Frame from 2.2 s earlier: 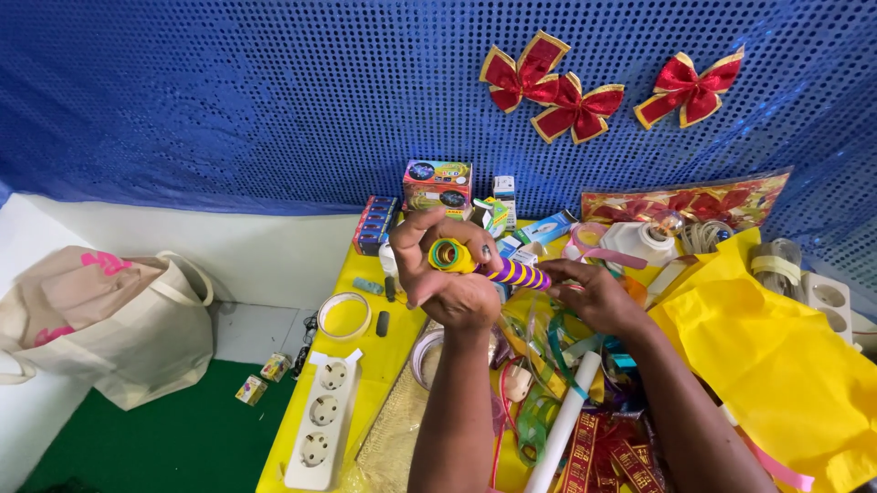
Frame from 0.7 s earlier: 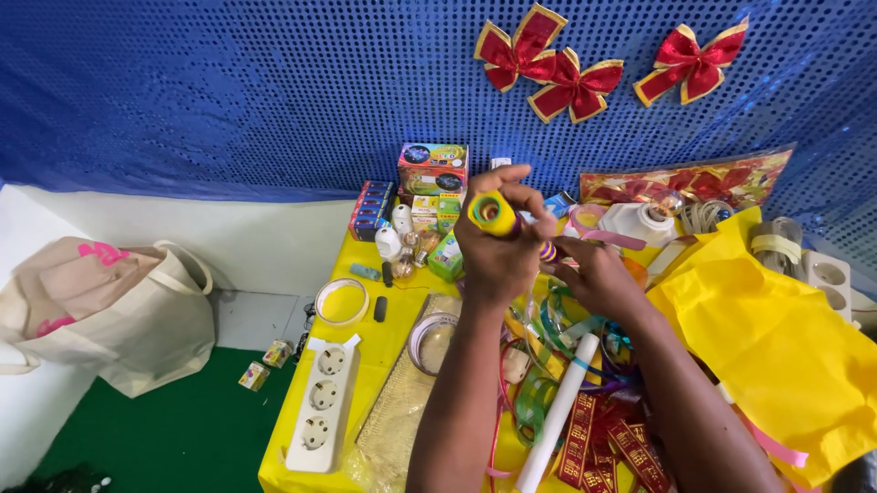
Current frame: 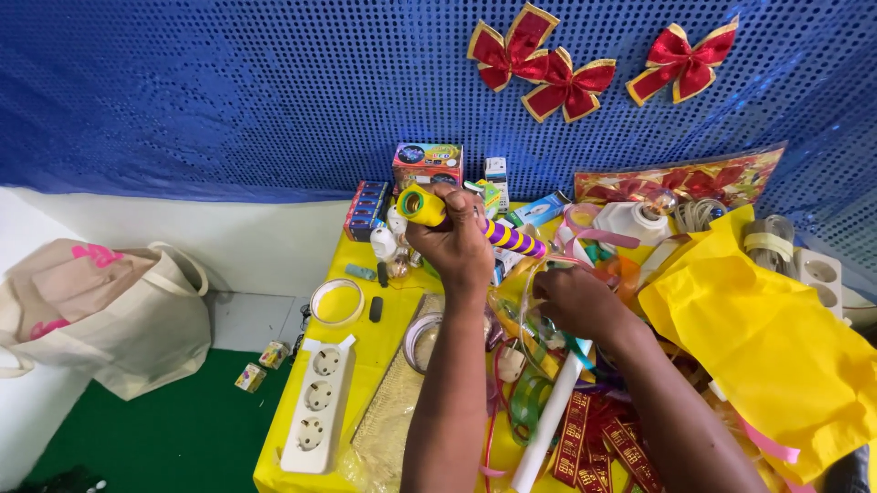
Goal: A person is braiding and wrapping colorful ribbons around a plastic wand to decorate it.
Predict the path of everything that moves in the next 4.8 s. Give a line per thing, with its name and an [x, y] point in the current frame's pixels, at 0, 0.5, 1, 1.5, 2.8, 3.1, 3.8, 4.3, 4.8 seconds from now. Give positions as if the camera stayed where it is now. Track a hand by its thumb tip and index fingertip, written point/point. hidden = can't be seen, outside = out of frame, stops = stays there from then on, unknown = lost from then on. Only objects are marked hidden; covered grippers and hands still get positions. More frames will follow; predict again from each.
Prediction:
purple and yellow striped wand: [480, 227] [478, 228] [537, 231] [624, 270] [615, 275] stops
clear candle light bulb: [548, 326] [553, 305] [695, 208] [801, 277] [746, 273] [744, 277] [738, 280] [739, 275] [733, 275]
left hand: [463, 187]/[471, 202] [458, 188]/[467, 197] [576, 237]/[562, 220] [683, 293]/[668, 252] [679, 288]/[666, 256] [682, 289]/[670, 260] [681, 287]/[670, 259] [677, 285]/[666, 255] [674, 286]/[661, 253]
right hand: [543, 309]/[541, 296] [558, 311]/[550, 285] [696, 228]/[749, 170] [791, 310]/outside [786, 297]/[822, 240] [808, 301]/[796, 248] [735, 315]/[788, 241] [776, 318]/[798, 232] [773, 290]/[787, 234]

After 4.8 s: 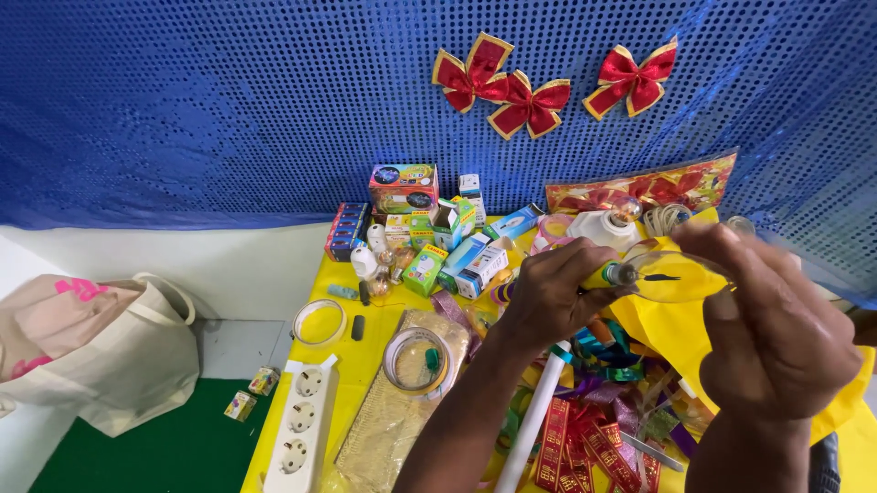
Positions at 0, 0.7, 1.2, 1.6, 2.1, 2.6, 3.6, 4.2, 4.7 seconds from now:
purple and yellow striped wand: [571, 283] [573, 284] [572, 285] [572, 284] [570, 285] [572, 285] [457, 256] [467, 239] [474, 218]
clear candle light bulb: [674, 277] [673, 279] [672, 278] [667, 278] [660, 283] [656, 285] [390, 209] [437, 172] [458, 104]
left hand: [629, 289]/[616, 259] [634, 293]/[620, 263] [632, 291]/[619, 262] [635, 300]/[623, 253] [628, 287]/[617, 260] [627, 288]/[616, 262] [425, 228]/[443, 207] [448, 235]/[466, 181] [468, 197]/[484, 192]
right hand: [709, 288]/[717, 236] [709, 294]/[711, 245] [682, 294]/[709, 249] [679, 297]/[700, 244] [668, 305]/[691, 266] [662, 309]/[686, 272] [563, 274]/[555, 252] [491, 308]/[497, 302] [487, 303]/[484, 302]

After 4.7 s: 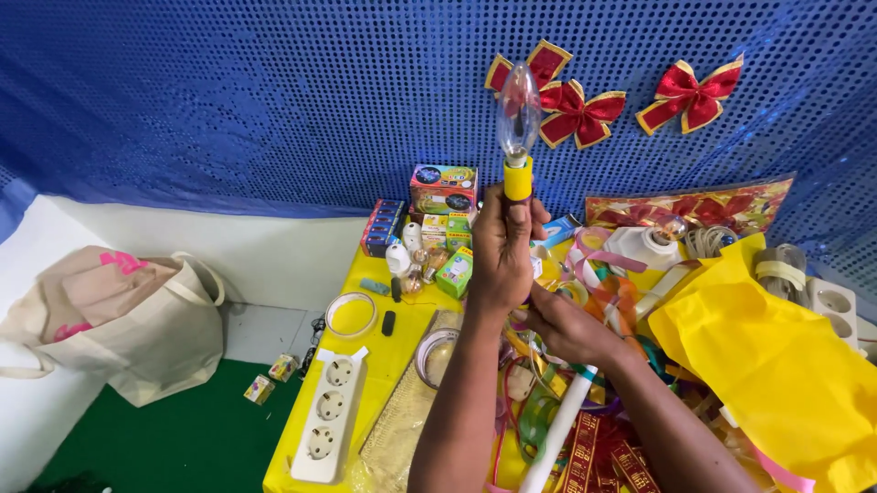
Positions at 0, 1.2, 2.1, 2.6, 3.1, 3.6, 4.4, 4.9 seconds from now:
purple and yellow striped wand: [518, 226] [526, 217] [567, 227] [575, 230] [574, 229] [567, 233] [547, 233] [546, 232]
clear candle light bulb: [518, 112] [543, 95] [623, 119] [624, 128] [618, 129] [608, 131] [574, 118] [563, 114]
left hand: [520, 205]/[534, 201] [536, 208]/[549, 206] [580, 228]/[587, 221] [588, 232]/[596, 224] [588, 235]/[598, 224] [580, 231]/[592, 220] [549, 216]/[572, 211] [543, 214]/[568, 200]
right hand: [521, 312]/[518, 311] [525, 326]/[529, 322] [626, 207]/[627, 162] [619, 175]/[611, 164] [620, 163]/[617, 110] [608, 160]/[610, 108] [591, 216]/[578, 188] [539, 332]/[547, 327]

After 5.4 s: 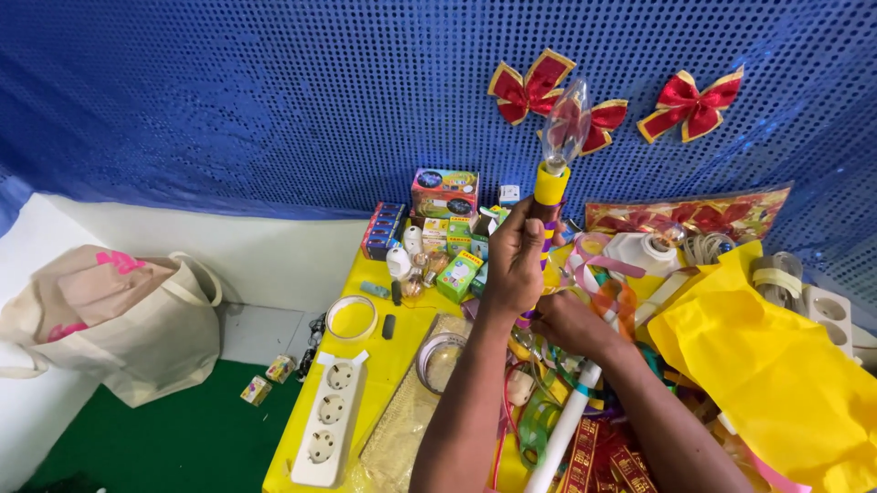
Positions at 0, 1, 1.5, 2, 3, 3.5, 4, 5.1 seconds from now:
purple and yellow striped wand: [541, 236] [552, 245] [556, 250] [533, 241] [538, 237] [538, 230] [538, 224] [542, 235]
clear candle light bulb: [566, 125] [583, 134] [598, 137] [544, 120] [559, 120] [563, 117] [557, 114] [568, 133]
left hand: [534, 218]/[561, 202] [541, 222]/[564, 212] [549, 222]/[569, 221] [520, 211]/[539, 202] [544, 220]/[553, 200] [563, 234]/[541, 197] [563, 232]/[529, 197] [571, 240]/[545, 207]
right hand: [528, 330]/[543, 325] [577, 215]/[577, 192] [593, 203]/[597, 186] [586, 244]/[584, 233] [534, 299]/[541, 290] [552, 302]/[550, 294] [552, 333]/[548, 327] [539, 359]/[535, 359]

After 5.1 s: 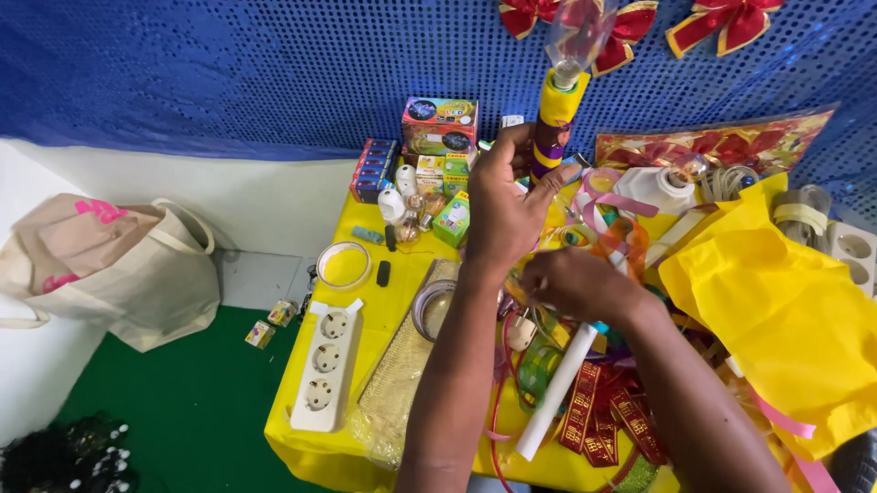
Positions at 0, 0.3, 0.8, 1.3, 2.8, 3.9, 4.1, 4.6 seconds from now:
purple and yellow striped wand: [545, 162] [537, 168] [537, 167] [531, 167] [558, 201] [540, 183] [549, 180] [579, 196]
clear candle light bulb: [580, 30] [564, 38] [564, 37] [542, 26] [586, 110] [545, 70] [562, 77] [622, 110]
pink ribbon strip: hidden hidden [510, 319] [587, 235] [586, 231] [620, 204] [603, 214] [634, 231]
left hand: [579, 166]/[549, 128] [567, 166]/[543, 132] [568, 164]/[544, 134] [560, 156]/[544, 142] [618, 207]/[595, 176] [549, 153]/[558, 128] [556, 155]/[572, 133] [599, 192]/[606, 157]
right hand: [539, 299]/[535, 299] [495, 354]/[497, 357] [535, 301]/[517, 302] [606, 222]/[607, 213] [631, 187]/[628, 189] [645, 209]/[650, 170] [647, 189]/[643, 184] [669, 177]/[667, 176]

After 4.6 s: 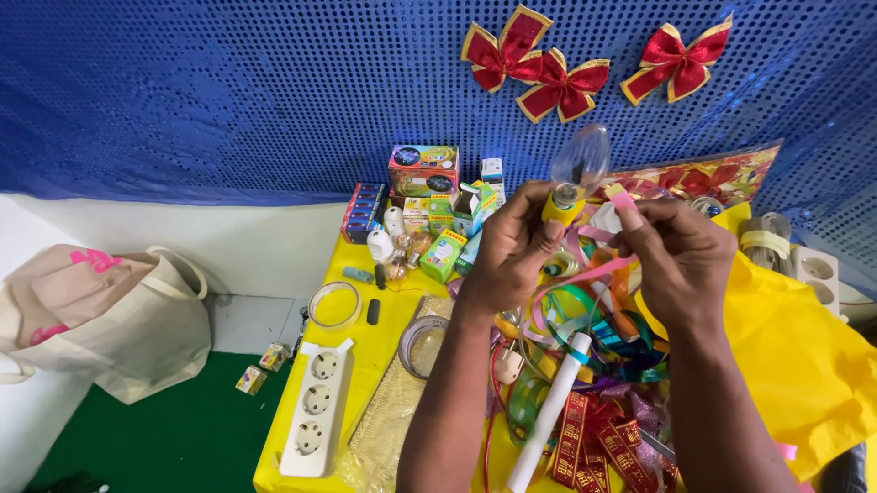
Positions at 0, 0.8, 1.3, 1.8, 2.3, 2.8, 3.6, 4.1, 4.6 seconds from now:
purple and yellow striped wand: [548, 237] [568, 243] [568, 243] [567, 242] [567, 243] [570, 244] [569, 241] [562, 231] [553, 228]
clear candle light bulb: [580, 162] [620, 186] [621, 186] [621, 183] [623, 184] [628, 189] [627, 185] [609, 172] [595, 163]
pink ribbon strip: [603, 267] [610, 293] [610, 295] [610, 296] [611, 302] [613, 302] [613, 302] [610, 300] [599, 263]
left hand: [566, 233]/[569, 202] [584, 248]/[587, 195] [584, 245]/[594, 200] [583, 243]/[592, 208] [583, 245]/[589, 210] [586, 249]/[597, 208] [586, 241]/[594, 212] [580, 228]/[585, 203] [573, 221]/[575, 203]
right hand: [629, 217]/[628, 217] [621, 220]/[618, 215] [619, 224]/[619, 219] [620, 224]/[619, 217] [621, 228]/[625, 218] [626, 227]/[627, 214] [627, 229]/[630, 220] [621, 242]/[622, 232] [601, 264]/[606, 259]

